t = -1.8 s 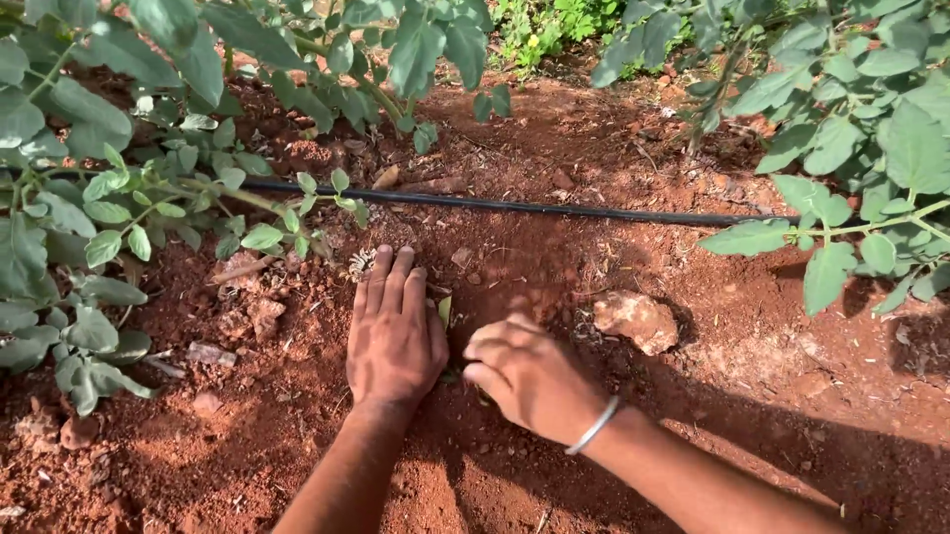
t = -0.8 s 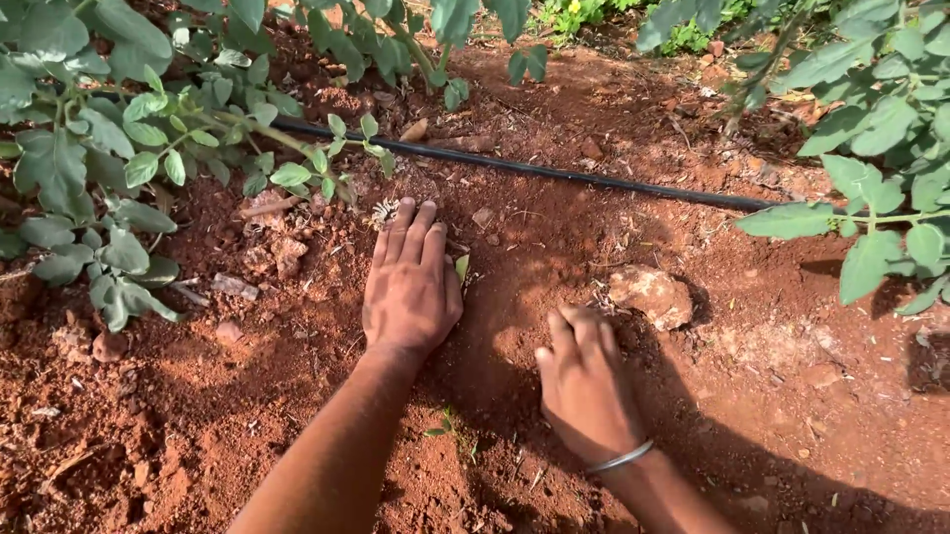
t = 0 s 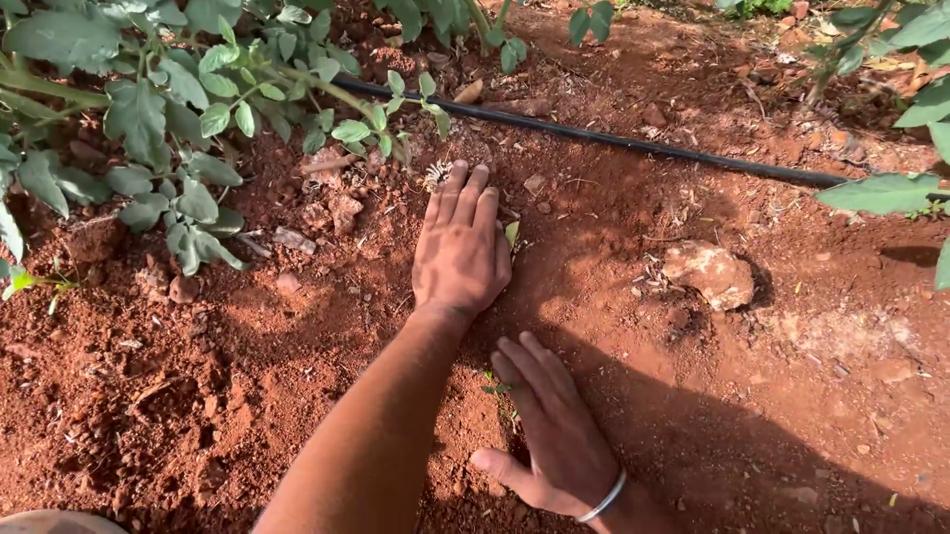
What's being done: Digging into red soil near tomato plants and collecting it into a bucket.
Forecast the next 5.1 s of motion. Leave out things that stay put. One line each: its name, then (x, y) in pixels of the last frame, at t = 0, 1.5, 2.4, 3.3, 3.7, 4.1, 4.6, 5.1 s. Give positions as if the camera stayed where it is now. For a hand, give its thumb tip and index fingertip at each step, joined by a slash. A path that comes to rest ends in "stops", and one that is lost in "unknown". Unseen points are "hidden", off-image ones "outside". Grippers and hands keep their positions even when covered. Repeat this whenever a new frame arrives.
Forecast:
handful of red soil with a small green sprig: (494, 400) (530, 450) (493, 447) (527, 478) (527, 457) (527, 438) (537, 454) (513, 465)
left hand: (497, 228)/(487, 186) (483, 417)/(511, 390) (460, 417)/(444, 367) (495, 446)/(482, 395) (496, 437)/(494, 393) (500, 439)/(509, 398) (474, 423)/(511, 395) (431, 438)/(476, 400)
right hand: (481, 446)/(504, 357) (582, 402)/(547, 392) (509, 346)/(499, 308) (592, 436)/(591, 379) (532, 456)/(539, 409) (549, 433)/(535, 388) (588, 424)/(559, 386) (574, 428)/(536, 385)

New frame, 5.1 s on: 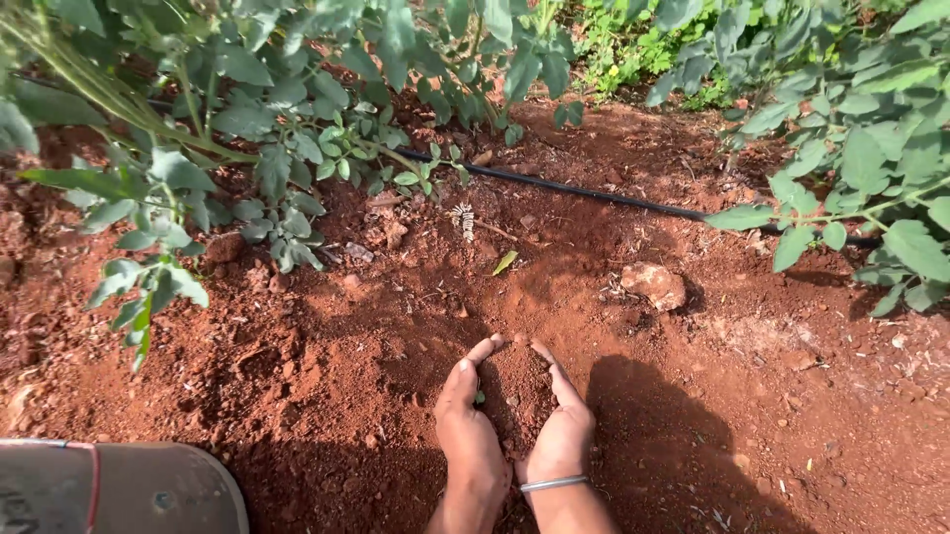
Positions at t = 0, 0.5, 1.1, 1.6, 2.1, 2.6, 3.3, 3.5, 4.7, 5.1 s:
handful of red soil with a small green sprig: (515, 390) (391, 374) outside outside outside hidden hidden hidden hidden hidden
left hand: (462, 362)/(492, 341) (307, 347)/(349, 309) outside outside outside outside outside outside (374, 461)/(349, 368) (455, 475)/(450, 426)
right hand: (557, 364)/(532, 337) (446, 328)/(410, 291) outside outside outside outside outside unknown

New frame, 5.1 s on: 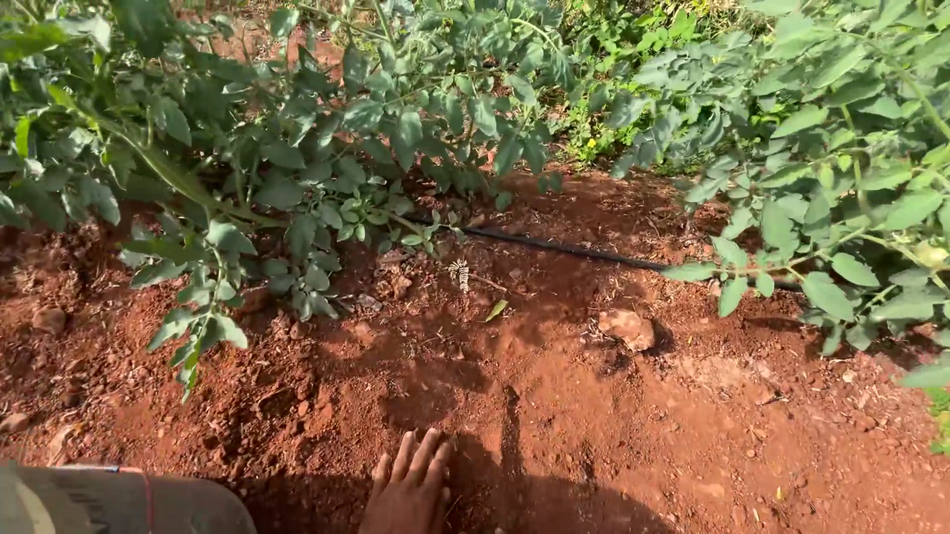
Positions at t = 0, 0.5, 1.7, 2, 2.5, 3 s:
left hand: (441, 488)/(437, 445) (443, 485)/(441, 460) (507, 436)/(492, 401) stops

